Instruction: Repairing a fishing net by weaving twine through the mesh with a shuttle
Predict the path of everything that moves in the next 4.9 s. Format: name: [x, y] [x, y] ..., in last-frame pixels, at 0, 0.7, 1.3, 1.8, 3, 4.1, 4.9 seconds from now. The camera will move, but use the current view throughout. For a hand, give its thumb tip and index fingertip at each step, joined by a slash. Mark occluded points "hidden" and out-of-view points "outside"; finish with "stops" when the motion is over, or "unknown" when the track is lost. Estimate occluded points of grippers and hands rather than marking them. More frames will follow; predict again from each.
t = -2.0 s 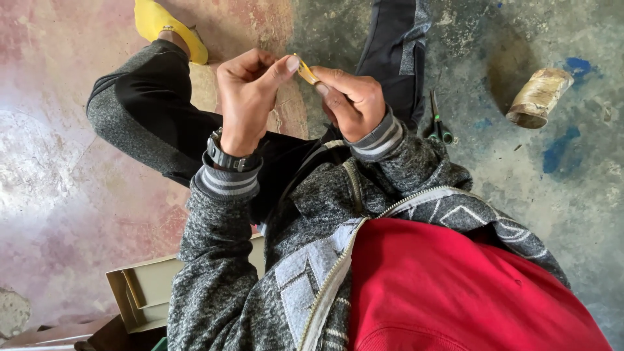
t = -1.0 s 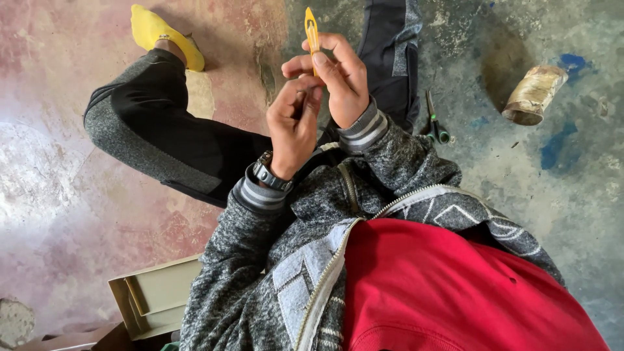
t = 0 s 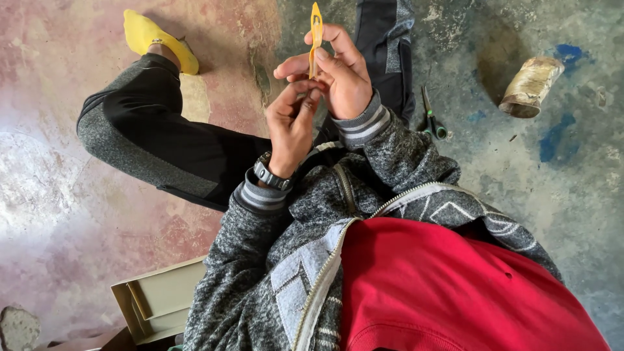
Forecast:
yellow plastic netting shuttle: [316, 40] [319, 62] [303, 76] [295, 86] [294, 69] [316, 57] [318, 71]
thin pale twine: [313, 82] [303, 74] [288, 68] [286, 74] hidden [309, 94] hidden
left hand: [313, 91]/[317, 82] [293, 73]/[291, 78] [286, 61]/[282, 60] [287, 67]/[291, 69] [290, 83]/[295, 74] [313, 103]/[316, 110] [301, 95]/[300, 92]
right hand: [320, 53]/[309, 44] [324, 60]/[312, 66] [310, 79]/[301, 93] [301, 93]/[291, 108] [297, 82]/[288, 67] [315, 59]/[309, 53] [318, 63]/[308, 70]

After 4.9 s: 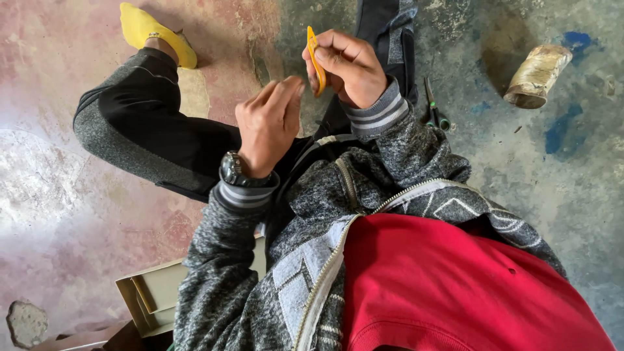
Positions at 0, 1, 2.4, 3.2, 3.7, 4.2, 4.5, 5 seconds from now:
yellow plastic netting shuttle: [316, 60] [294, 70] [289, 43] [292, 60] [282, 71] [291, 63] [293, 85] [293, 101]
left hand: [298, 86]/[297, 82] [289, 65]/[286, 66] [297, 90]/[300, 83] [305, 89]/[308, 86] [302, 94]/[298, 98] [277, 80]/[279, 73] [264, 75]/[259, 67] [277, 82]/[283, 73]
right hand: [316, 52]/[306, 59] [303, 75]/[289, 88] [293, 34]/[289, 37] [291, 52]/[279, 62] [289, 72]/[289, 77] [296, 70]/[286, 76] [302, 90]/[289, 100] [303, 104]/[288, 114]

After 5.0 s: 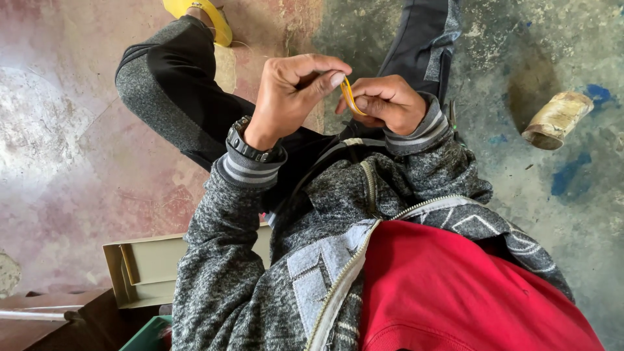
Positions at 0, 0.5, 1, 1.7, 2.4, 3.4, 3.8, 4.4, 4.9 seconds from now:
yellow plastic netting shuttle: [349, 97] [343, 72] [350, 62] [347, 69] [374, 52] [383, 54] [388, 57] [384, 60] [360, 56]
left hand: [341, 74]/[349, 67] [338, 65]/[341, 61] [337, 64]/[339, 58] [343, 61]/[308, 88] [362, 99]/[354, 114] [356, 97]/[362, 87] [348, 94]/[355, 88] [361, 97]/[364, 93] [358, 89]/[361, 87]
right hand: [358, 101]/[337, 108] [345, 80]/[332, 76] [352, 71]/[343, 79] [352, 74]/[342, 83] [382, 50]/[367, 52] [396, 44]/[377, 47] [400, 41]/[377, 46] [391, 44]/[364, 49] [371, 50]/[344, 51]

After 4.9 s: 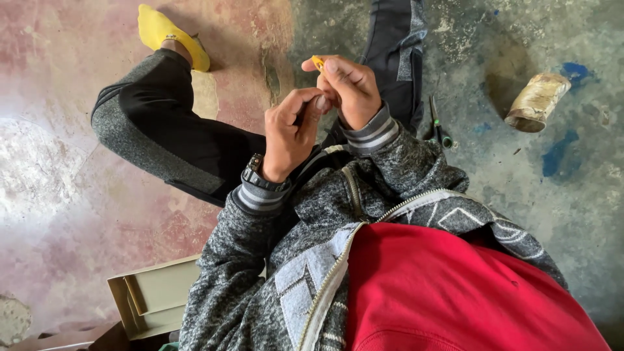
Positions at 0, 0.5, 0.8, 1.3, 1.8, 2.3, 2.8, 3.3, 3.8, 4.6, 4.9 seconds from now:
yellow plastic netting shuttle: [321, 68] [345, 57] [340, 55] [319, 64] [313, 79] [314, 80] [324, 68] [329, 64] [336, 61] [326, 98] [336, 122]
thin pale twine: hidden [342, 100] [338, 97] hidden hidden hidden hidden [324, 98] [330, 98] [320, 90] [326, 115]
left hand: [322, 101]/[325, 99] [336, 113]/[338, 112] [332, 112]/[335, 106] [317, 83]/[315, 82] [303, 71]/[303, 56] [303, 64]/[302, 62] [308, 77]/[314, 77] [325, 109]/[326, 106] [329, 113]/[331, 111] [314, 84]/[318, 75] [322, 106]/[334, 91]
right hand: [330, 62]/[306, 65] [355, 36]/[332, 41] [346, 35]/[325, 37] [321, 46]/[304, 51] [316, 74]/[299, 67] [316, 85]/[308, 84] [329, 62]/[323, 57] [334, 55]/[331, 60] [342, 52]/[338, 56] [329, 93]/[326, 93] [332, 116]/[326, 127]

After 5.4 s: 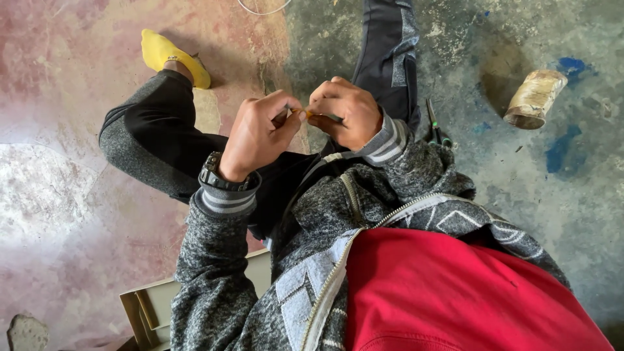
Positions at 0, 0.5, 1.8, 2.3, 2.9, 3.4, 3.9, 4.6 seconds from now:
yellow plastic netting shuttle: [308, 114] [305, 109] [322, 65] [340, 46] [361, 45] [389, 34] hidden hidden
thin pale twine: hidden hidden [305, 101] [307, 90] [313, 92] [347, 96] [352, 93] [364, 87]
left hand: [298, 112]/[303, 114] [296, 103]/[295, 101] [304, 112]/[308, 111] [290, 115]/[295, 117] [278, 136]/[281, 136] [309, 153]/[312, 156] [303, 143]/[308, 144] [286, 192]/[290, 203]
right hand: [304, 118]/[306, 113] [308, 112]/[302, 111] [326, 61]/[314, 61] [346, 42]/[336, 43] [367, 42]/[356, 43] [409, 19]/[392, 19] outside/[451, 13] [439, 8]/[432, 13]

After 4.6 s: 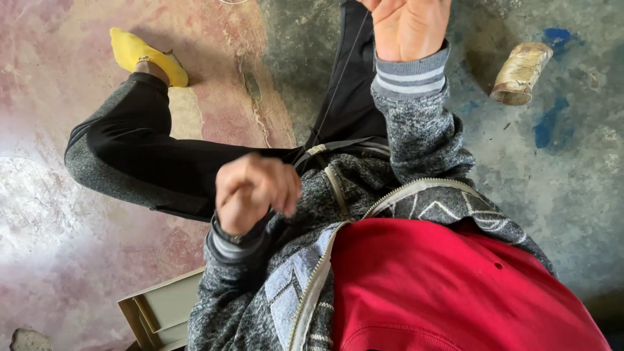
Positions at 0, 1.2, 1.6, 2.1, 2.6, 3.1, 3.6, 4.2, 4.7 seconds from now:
yellow plastic netting shuttle: hidden [322, 77] [299, 101] [291, 84] [280, 98] [285, 87] [291, 78] [280, 95] [279, 99]
thin pale twine: [341, 76] [318, 77] [291, 99] hidden hidden hidden hidden hidden hidden
left hand: [266, 194]/[272, 204] [223, 92]/[202, 125] [275, 84]/[207, 126] [270, 75]/[205, 121] [267, 69]/[208, 114] [230, 67]/[203, 98] [158, 73]/[139, 77] [277, 105]/[271, 101] [269, 92]/[268, 97]
right hand: outside [327, 67]/[304, 45] [298, 83]/[287, 83] [294, 88]/[288, 83] [283, 102]/[283, 102] [291, 87]/[283, 87] [299, 77]/[289, 79] [291, 96]/[282, 87] [290, 100]/[281, 98]

